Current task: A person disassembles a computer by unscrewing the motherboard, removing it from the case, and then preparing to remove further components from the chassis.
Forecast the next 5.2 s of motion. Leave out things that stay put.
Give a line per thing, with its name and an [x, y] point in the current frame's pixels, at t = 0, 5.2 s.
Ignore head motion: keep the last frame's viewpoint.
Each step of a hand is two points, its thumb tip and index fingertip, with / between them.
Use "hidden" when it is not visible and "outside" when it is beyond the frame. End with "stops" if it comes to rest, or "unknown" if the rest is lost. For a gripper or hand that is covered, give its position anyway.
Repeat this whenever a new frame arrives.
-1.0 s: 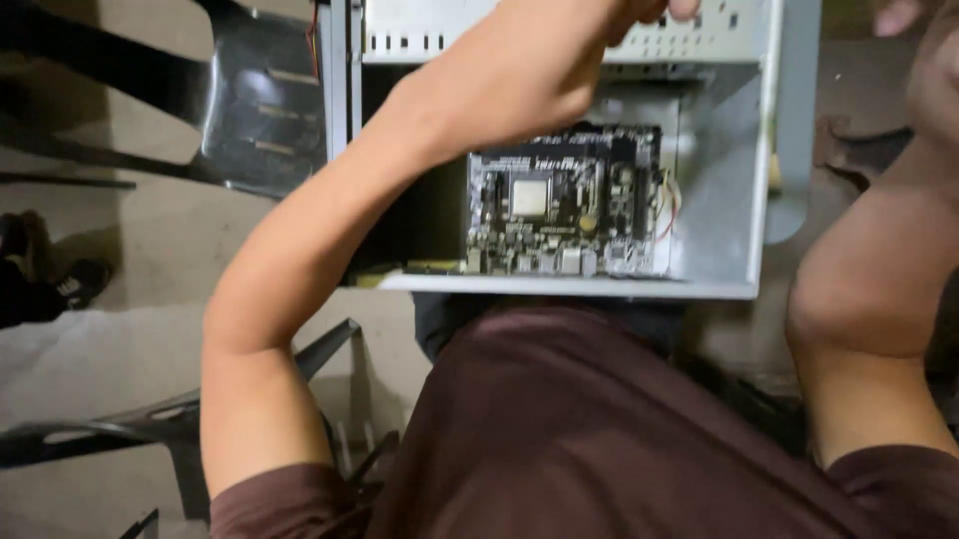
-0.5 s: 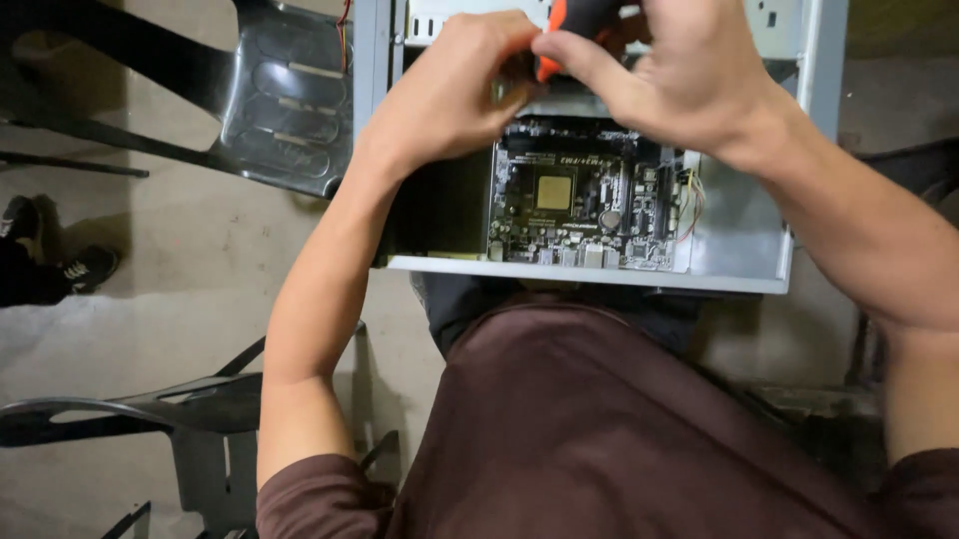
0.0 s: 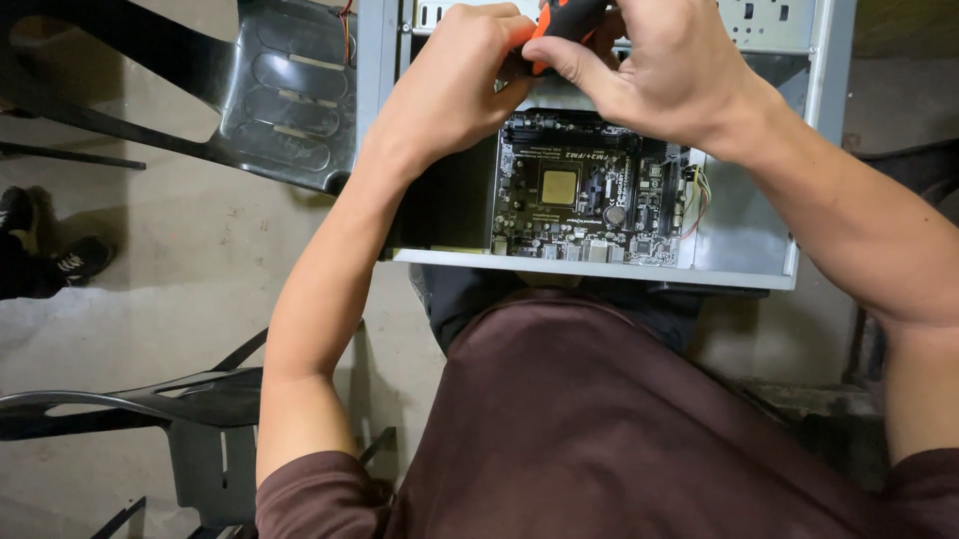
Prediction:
left hand: [529, 73]/[522, 73] [520, 55]/[502, 15]

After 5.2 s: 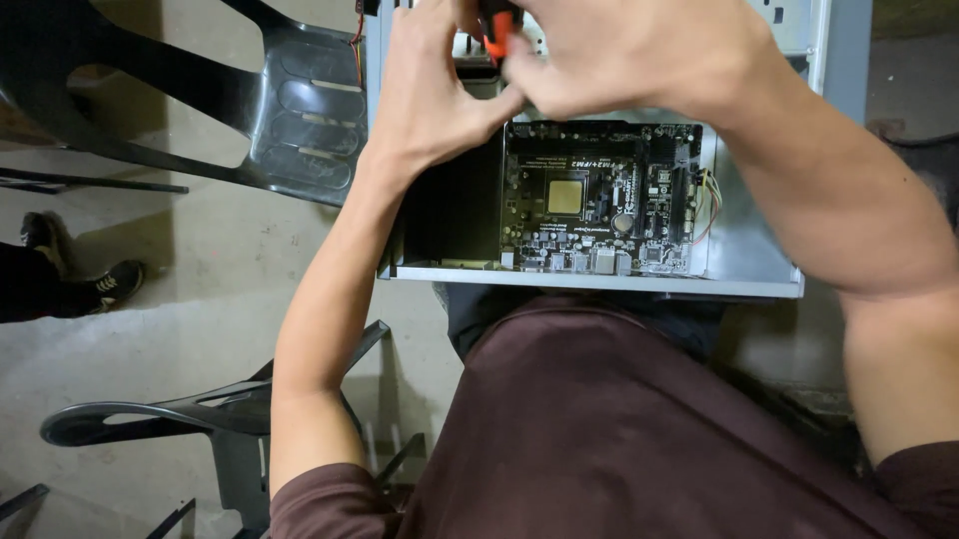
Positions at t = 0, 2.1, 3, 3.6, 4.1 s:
orange and black screwdriver: hidden outside [880, 40] [848, 34] [830, 50]

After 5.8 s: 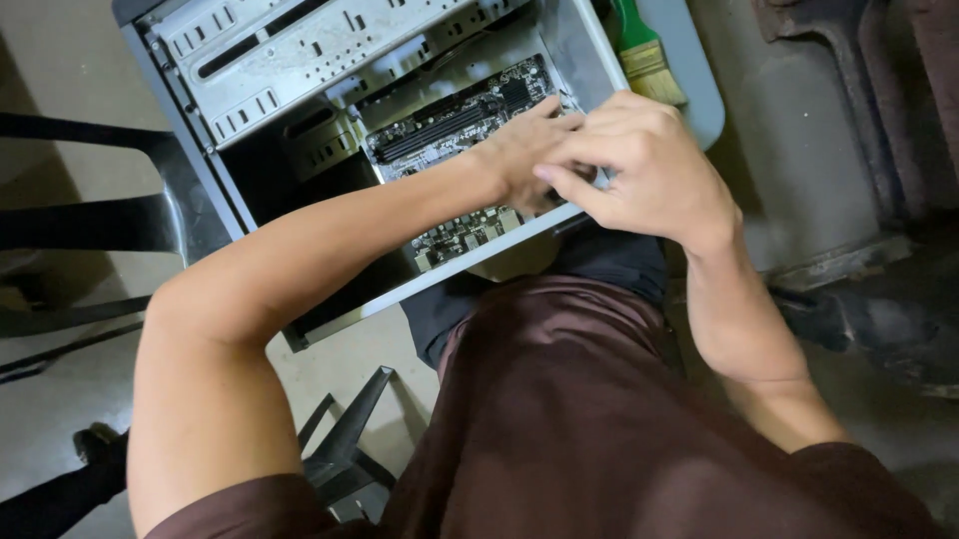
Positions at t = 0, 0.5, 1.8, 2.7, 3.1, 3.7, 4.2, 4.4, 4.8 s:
black motherboard: [468, 159] [468, 159] [460, 134] [476, 148] [492, 166] [485, 159] [466, 143] [462, 141] [476, 153]
left hand: [552, 211]/[583, 179] [554, 216]/[595, 167] [406, 175]/[397, 210] [411, 170]/[384, 187] [416, 174]/[394, 196] [415, 166]/[382, 184] [405, 165]/[383, 184] stops
right hand: [538, 167]/[551, 175] [540, 166]/[599, 204] [512, 83]/[560, 53] [547, 132]/[553, 101] [585, 182]/[586, 190] [579, 140]/[558, 175] [525, 108]/[551, 70] [506, 106]/[539, 72] [567, 114]/[567, 133]

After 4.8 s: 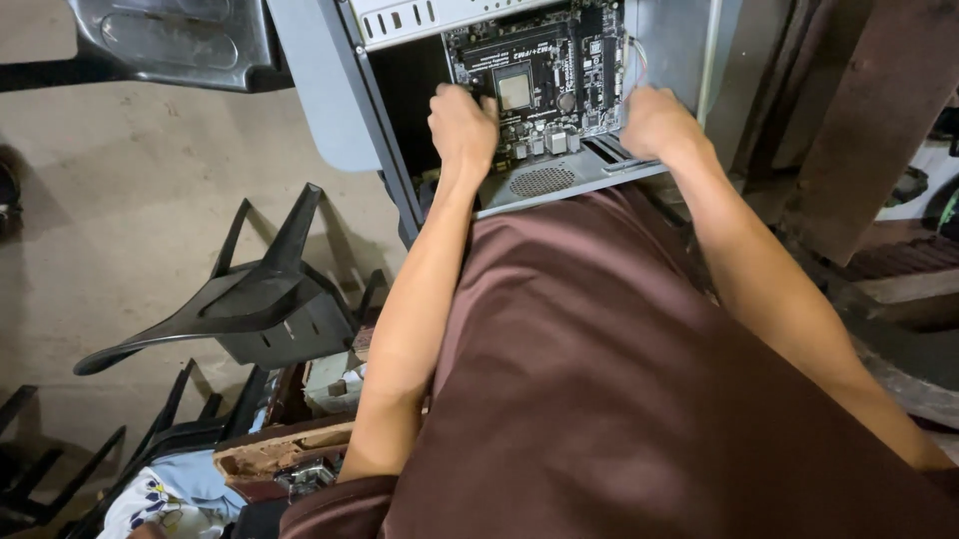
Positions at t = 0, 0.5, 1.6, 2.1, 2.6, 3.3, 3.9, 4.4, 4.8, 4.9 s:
left hand: [484, 96]/[457, 102] [486, 98]/[461, 105] [486, 93]/[455, 95] [477, 107]/[449, 94] [474, 115]/[447, 92] [468, 117]/[458, 91] [473, 111]/[452, 80] [579, 122]/[589, 120] [590, 117]/[586, 133] [588, 120]/[586, 136]
right hand: [642, 125]/[631, 128] [660, 142]/[612, 136] [613, 132]/[637, 71] [624, 131]/[637, 69] [627, 136]/[640, 74] [618, 124]/[640, 65] [635, 101]/[618, 70] outside outside outside

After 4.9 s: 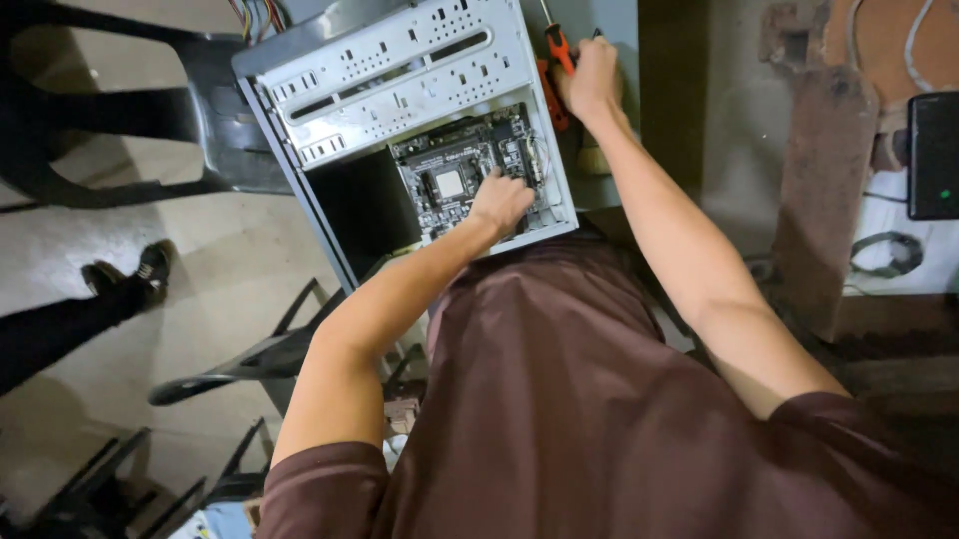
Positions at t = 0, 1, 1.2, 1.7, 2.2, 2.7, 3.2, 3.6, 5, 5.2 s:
orange and black screwdriver: [557, 43] [499, 233] [493, 231] [488, 226] [470, 236] [468, 239] [465, 242] [479, 241] [452, 229] [452, 241]
left hand: [515, 201]/[516, 214] [492, 219]/[504, 207] [495, 226]/[502, 210] [497, 227]/[497, 213] [496, 227]/[500, 214] [495, 228]/[499, 215] [497, 229]/[500, 215] [498, 226]/[503, 213] [497, 227]/[508, 210] [500, 232]/[519, 230]
right hand: [563, 63]/[571, 66] [522, 234]/[523, 222] [502, 233]/[507, 218] [496, 229]/[500, 216] [477, 247]/[473, 224] [472, 247]/[473, 226] [470, 261]/[469, 231] [498, 255]/[482, 239] [492, 259]/[478, 267] [485, 257]/[461, 261]

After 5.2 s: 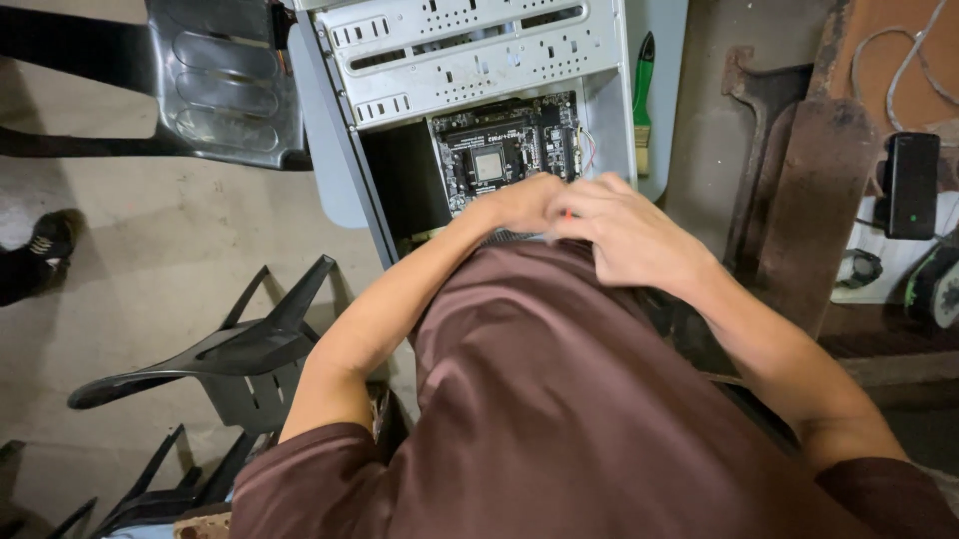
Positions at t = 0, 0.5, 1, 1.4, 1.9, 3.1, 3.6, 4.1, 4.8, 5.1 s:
orange and black screwdriver: [566, 216] [581, 204] [596, 192] hidden hidden [598, 203] [605, 202] [601, 188] [590, 204] [586, 195]
left hand: [559, 219]/[579, 217] [590, 220]/[601, 204] [599, 212]/[587, 185] [592, 225]/[580, 211] [604, 227]/[614, 202] [598, 209]/[596, 200] [607, 208]/[603, 182] [595, 198]/[589, 186] [594, 206]/[591, 197] [589, 227]/[594, 193]
right hand: [592, 236]/[567, 238] [600, 218]/[591, 222] [580, 212]/[609, 186] [614, 231]/[600, 246] [637, 237]/[624, 249] [603, 230]/[585, 197] [617, 199]/[603, 180] [597, 206]/[594, 179] [597, 216]/[580, 189] [609, 218]/[584, 218]

